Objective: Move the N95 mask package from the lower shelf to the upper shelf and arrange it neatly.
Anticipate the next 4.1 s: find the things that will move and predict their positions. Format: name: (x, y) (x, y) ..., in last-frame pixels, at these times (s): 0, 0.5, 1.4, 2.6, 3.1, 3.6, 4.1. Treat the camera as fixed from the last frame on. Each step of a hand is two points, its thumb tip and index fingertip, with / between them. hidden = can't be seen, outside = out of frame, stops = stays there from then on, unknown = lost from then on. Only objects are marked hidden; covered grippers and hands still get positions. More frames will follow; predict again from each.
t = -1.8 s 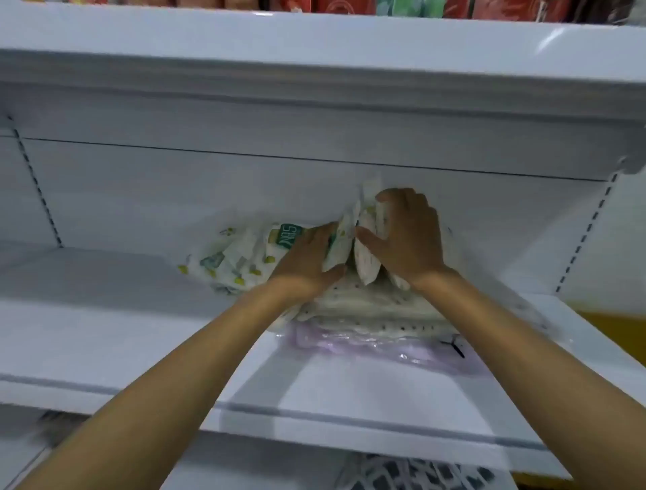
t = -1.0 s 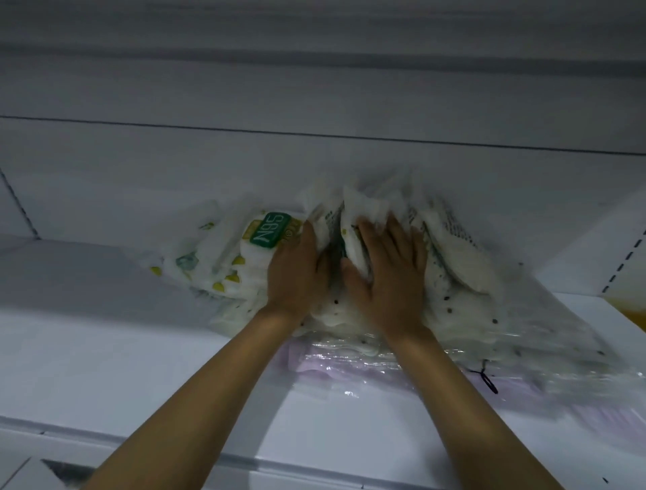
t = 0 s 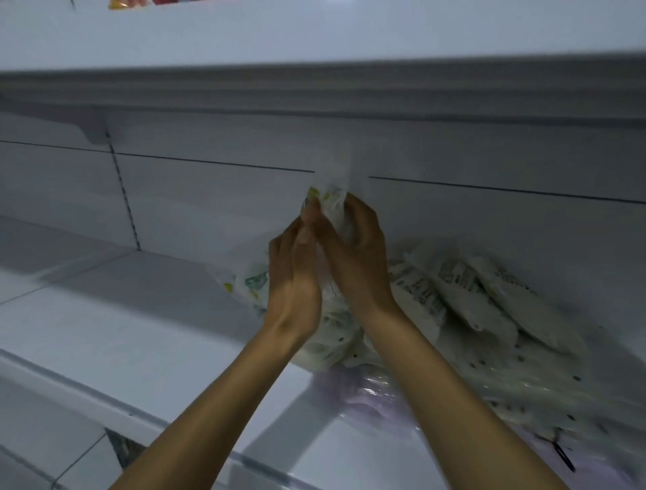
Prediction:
N95 mask package: (321, 217) (261, 236) outside outside outside outside outside
N95 mask package: (337, 210) (305, 239) outside outside outside outside outside
left hand: (309, 222)/(316, 199) (273, 259)/(271, 231) outside outside outside outside outside
right hand: (303, 212)/(319, 199) (321, 216)/(310, 212) outside outside outside outside outside

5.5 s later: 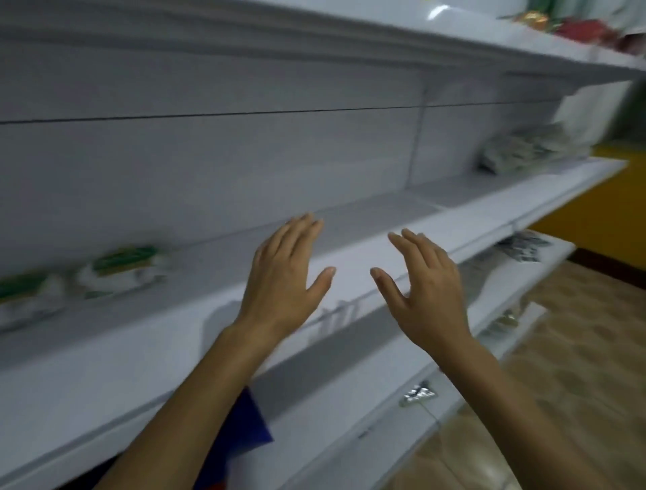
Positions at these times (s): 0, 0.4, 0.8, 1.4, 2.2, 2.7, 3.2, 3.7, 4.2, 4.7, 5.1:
N95 mask package: hidden hidden hidden hidden (539, 144) (539, 144) (538, 143) (578, 129) (579, 140) (584, 154) (624, 165)
N95 mask package: hidden hidden hidden hidden (563, 133) (563, 133) (540, 136) (577, 126) (593, 129) (599, 149) (602, 148)
left hand: (349, 268)/(333, 220) (586, 302)/(555, 249) (573, 220)/(551, 193) (597, 184)/(584, 167) (585, 151)/(573, 152) (558, 144)/(554, 146) (555, 136)/(545, 140) (595, 127)/(586, 123) (601, 138)/(588, 132) (607, 148)/(590, 151) outside/(630, 160)
right hand: (394, 270)/(407, 240) outside (634, 232)/(637, 212) (629, 192)/(631, 182) (623, 161)/(612, 152) (575, 141)/(571, 132) (540, 150)/(539, 142) (576, 131)/(572, 126) (593, 137)/(588, 130) (604, 143)/(584, 151) (606, 151)/(592, 152)

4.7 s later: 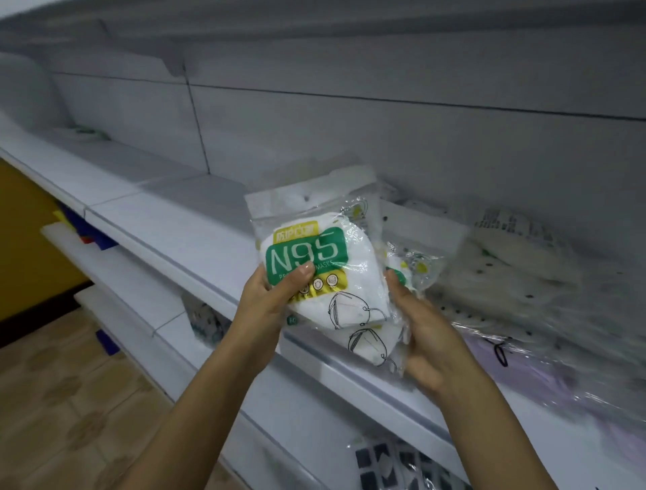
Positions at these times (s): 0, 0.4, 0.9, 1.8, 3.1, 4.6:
N95 mask package: (318, 263) (139, 263) outside outside outside (78, 129)
N95 mask package: (394, 298) (299, 260) outside outside outside (66, 124)
left hand: (310, 273)/(311, 258) (107, 266)/(134, 259) outside outside outside (63, 125)/(76, 127)
right hand: (379, 275)/(360, 270) (289, 274)/(293, 255) outside outside outside (72, 121)/(70, 107)

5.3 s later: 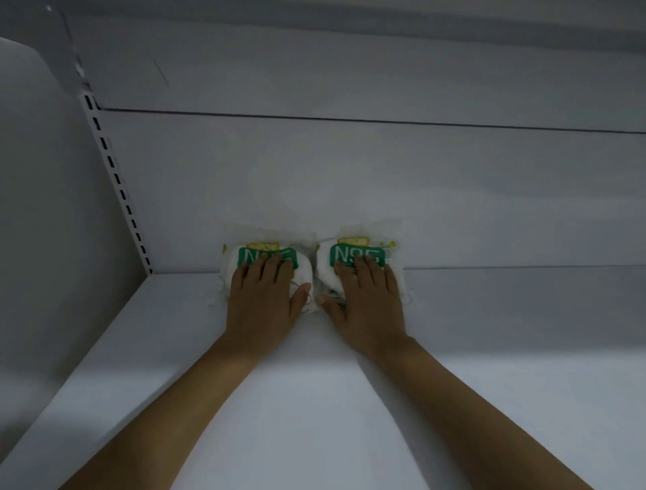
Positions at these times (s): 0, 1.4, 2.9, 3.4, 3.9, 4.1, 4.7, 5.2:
left hand: (303, 287)/(282, 273) outside outside outside outside outside outside outside
right hand: (323, 299)/(342, 274) outside outside outside outside outside outside outside

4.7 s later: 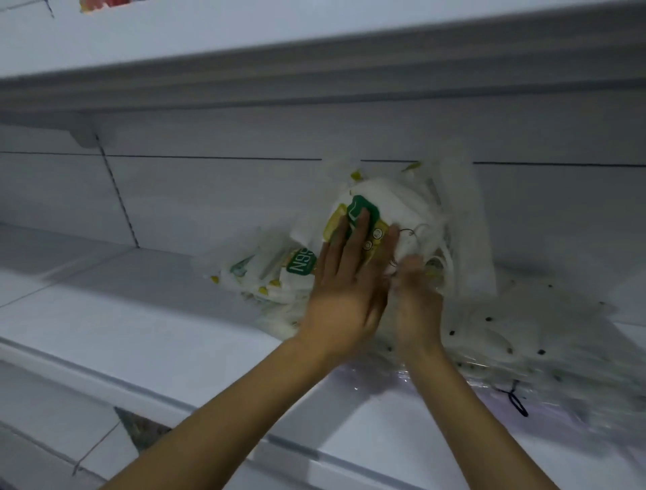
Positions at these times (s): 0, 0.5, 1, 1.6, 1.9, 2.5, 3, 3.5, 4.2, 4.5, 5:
N95 mask package: (373, 227) (290, 294) (5, 382) outside outside outside outside outside outside outside outside
N95 mask package: (439, 227) (348, 293) (31, 340) outside outside outside outside outside outside outside outside
left hand: (387, 276)/(389, 230) (253, 338)/(221, 307) outside unknown
right hand: (399, 245)/(394, 237) (314, 294)/(312, 286) (29, 375)/(55, 349) outside outside outside outside outside outside outside outside

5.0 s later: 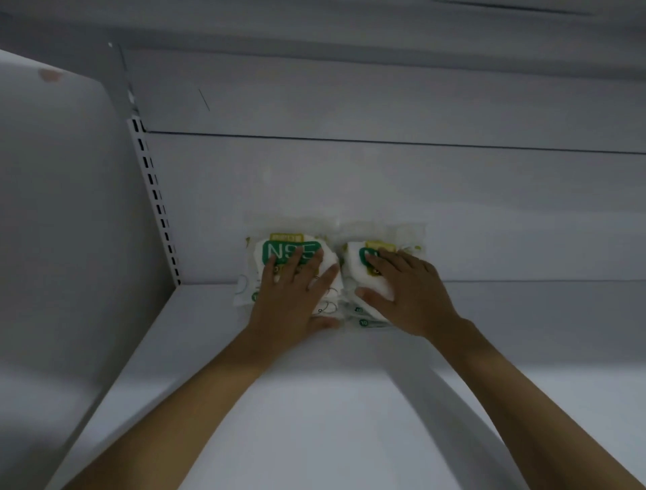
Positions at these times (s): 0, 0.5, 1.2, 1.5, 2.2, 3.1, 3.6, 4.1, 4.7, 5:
left hand: (337, 321)/(328, 267) (333, 302)/(329, 268) (474, 314)/(430, 279) outside outside outside outside outside outside outside
right hand: (357, 287)/(368, 259) (370, 311)/(366, 252) (478, 323)/(483, 266) outside outside outside outside outside outside outside

